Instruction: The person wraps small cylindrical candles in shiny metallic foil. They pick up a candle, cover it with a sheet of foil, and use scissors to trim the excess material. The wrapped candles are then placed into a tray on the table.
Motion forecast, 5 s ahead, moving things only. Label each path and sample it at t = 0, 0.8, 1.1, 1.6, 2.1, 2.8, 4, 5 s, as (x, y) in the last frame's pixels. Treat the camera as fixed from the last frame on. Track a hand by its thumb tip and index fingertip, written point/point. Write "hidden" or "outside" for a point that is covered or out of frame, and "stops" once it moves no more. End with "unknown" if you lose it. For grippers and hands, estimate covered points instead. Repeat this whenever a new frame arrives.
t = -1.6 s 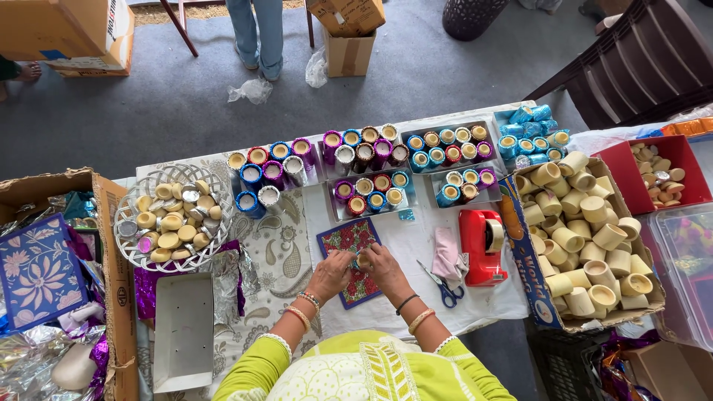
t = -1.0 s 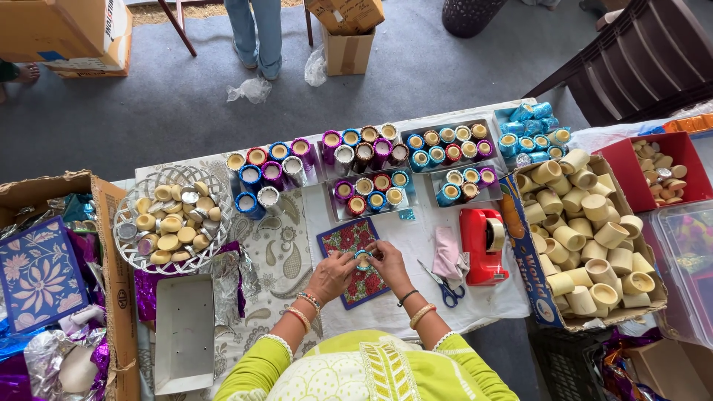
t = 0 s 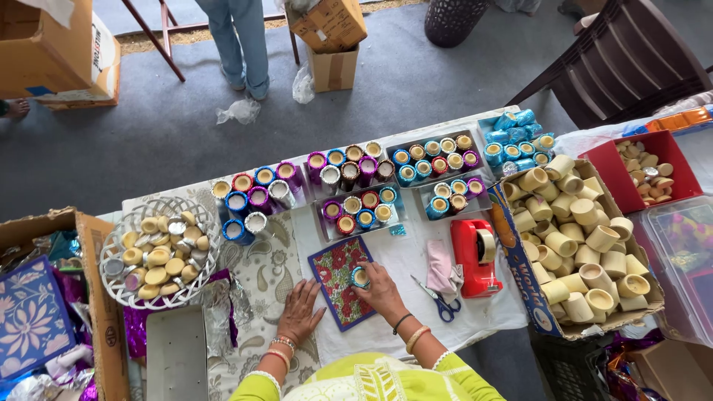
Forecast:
blue foil-wrapped candle: (360, 277) (483, 203) stops
cream cylindrical candle: hidden hidden hidden hidden hidden hidden (562, 247) (364, 291)
left hand: (323, 309)/(318, 283) (320, 311)/(315, 288) (320, 314)/(316, 290) (321, 313)/(316, 291) (322, 314)/(317, 292) (320, 314)/(316, 293) (312, 319)/(301, 297) (356, 276)/(364, 277)
right hand: (354, 289)/(359, 263) (478, 218)/(484, 194) (482, 214)/(481, 190) (489, 216)/(473, 199) (475, 216)/(476, 195) (499, 213)/(503, 206) (551, 250)/(569, 236) (440, 272)/(444, 258)

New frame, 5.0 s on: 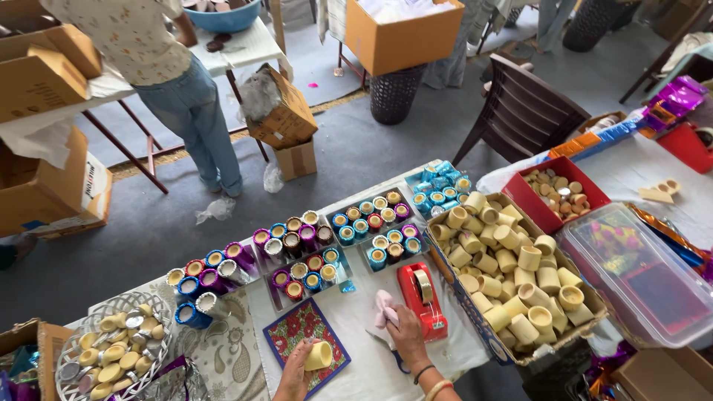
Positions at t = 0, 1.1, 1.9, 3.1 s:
cream cylindrical candle: (319, 355) (324, 331) (326, 345) (337, 330)
pink cloth: (384, 309) (338, 329) (344, 337) (371, 340)
left hand: (308, 340)/(319, 340) (312, 310)/(321, 316) (313, 324)/(324, 317) (350, 342)/(336, 313)
right hand: (389, 321)/(391, 307) (330, 347)/(329, 328) (333, 315)/(322, 319) (364, 348)/(370, 332)

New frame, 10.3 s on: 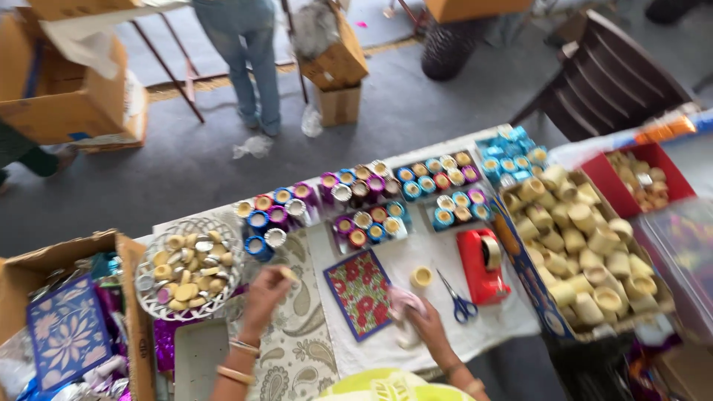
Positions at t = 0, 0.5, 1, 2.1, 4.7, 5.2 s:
pink cloth: (405, 310) (374, 309) (403, 298) (468, 282) hidden hidden
small round cream lid: (286, 273) (354, 308) (384, 307) (420, 256) hidden hidden
left hand: (288, 281)/(285, 271) (354, 311)/(356, 305) (386, 317)/(383, 301) (417, 263)/(417, 256) (137, 314)/(115, 310) (86, 338)/(86, 341)
right hand: (406, 311)/(404, 300) (365, 322)/(365, 307) (400, 296)/(382, 285) (456, 311)/(464, 293) unknown

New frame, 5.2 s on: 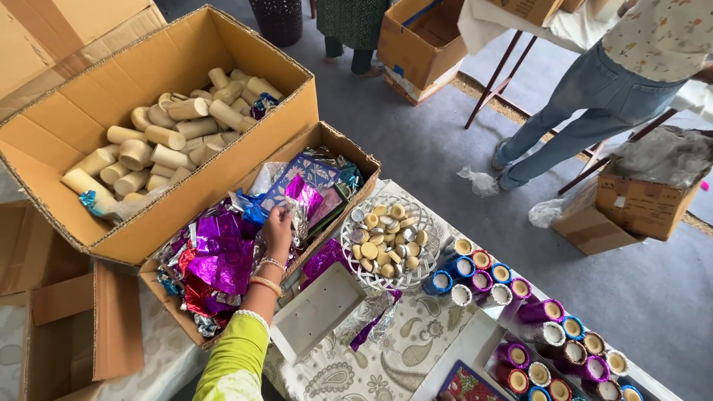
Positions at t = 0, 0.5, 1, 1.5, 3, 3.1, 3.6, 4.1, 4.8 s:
blue and silver foil sheet: (370, 314) (370, 314) (370, 314) (370, 314) outside outside outside outside outside
purple foil sheet: (302, 195) (324, 213) (328, 206) (328, 206) hidden hidden hidden hidden hidden
left hand: (292, 212)/(289, 213) (318, 232)/(308, 220) (342, 298)/(337, 277) (341, 322)/(339, 300) outside outside outside outside outside

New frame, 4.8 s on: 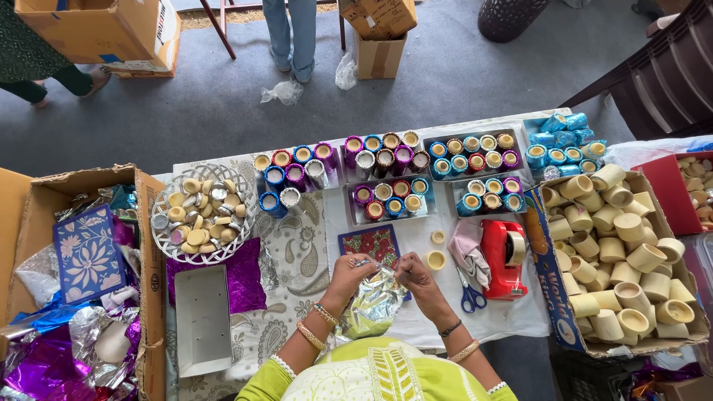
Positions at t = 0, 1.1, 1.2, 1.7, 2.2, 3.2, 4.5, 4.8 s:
blue and silver foil sheet: (372, 301) (350, 273) (353, 273) (364, 264) (370, 275) (368, 256) (363, 276) (369, 280)
left hand: (376, 267)/(378, 269) (335, 249)/(336, 243) (336, 250)/(339, 244) (346, 260)/(341, 250) (350, 259)/(351, 256) (352, 292)/(349, 246) (343, 270)/(352, 259) (340, 282)/(357, 270)
right hand: (396, 278)/(398, 278) (501, 321)/(504, 318) (504, 319)/(507, 316) (523, 309)/(537, 312) (386, 265)/(383, 259) (398, 275)/(399, 253) (388, 275)/(389, 261) (396, 282)/(394, 269)

